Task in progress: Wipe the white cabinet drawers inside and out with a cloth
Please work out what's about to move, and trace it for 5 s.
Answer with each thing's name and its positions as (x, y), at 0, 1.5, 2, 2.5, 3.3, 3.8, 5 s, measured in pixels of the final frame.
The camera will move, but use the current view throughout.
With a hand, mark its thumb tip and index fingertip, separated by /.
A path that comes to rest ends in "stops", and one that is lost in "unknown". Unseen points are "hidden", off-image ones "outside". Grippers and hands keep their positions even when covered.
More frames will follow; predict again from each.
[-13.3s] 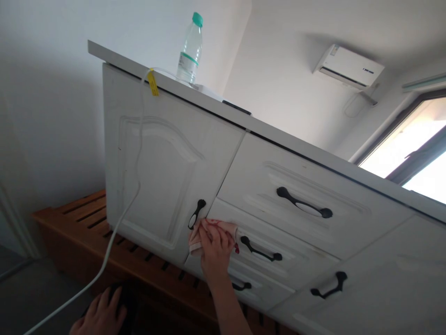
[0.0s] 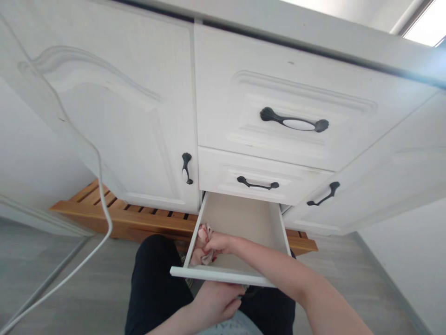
pink and white cloth: (203, 246) (327, 297) (314, 276) (303, 259) (223, 206) (209, 206) (207, 207)
white drawer with black handle: (230, 274) (238, 271) (246, 230) (248, 211) stops
left hand: (237, 305)/(244, 299) (237, 292)/(244, 296) (241, 237)/(246, 238) (242, 209)/(246, 211) (170, 249)/(168, 238) (166, 254)/(166, 244) (170, 255)/(172, 248)
right hand: (204, 255)/(203, 243) (329, 294)/(327, 302) unknown

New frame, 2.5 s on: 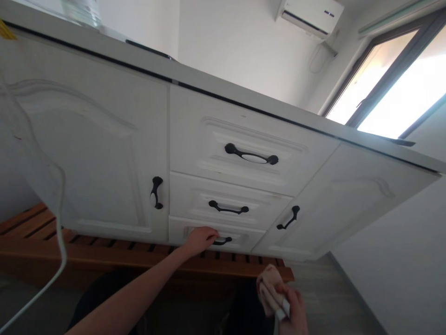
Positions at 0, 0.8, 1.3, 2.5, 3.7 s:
pink and white cloth: (272, 291) (193, 233) (178, 235) (176, 236) (236, 255)
left hand: (214, 236)/(218, 238) (119, 297)/(120, 281) (113, 304)/(116, 290) (118, 306)/(123, 294) (116, 310)/(120, 298)
right hand: (273, 300)/(273, 291) (203, 239)/(192, 228) (173, 236)/(170, 234) (172, 239)/(164, 231) (232, 254)/(227, 252)

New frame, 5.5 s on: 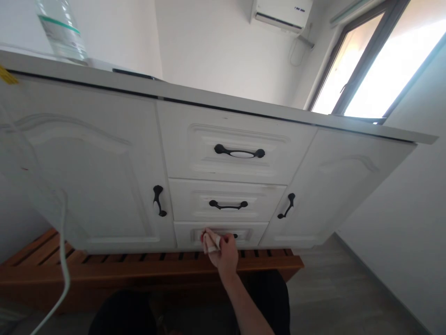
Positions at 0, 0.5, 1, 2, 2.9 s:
pink and white cloth: (211, 242) (252, 285) (222, 296) (209, 298) (209, 300)
right hand: (217, 244)/(215, 238) (253, 279)/(253, 275) (226, 285)/(222, 280) (209, 306)/(212, 301) (222, 281)/(221, 276)

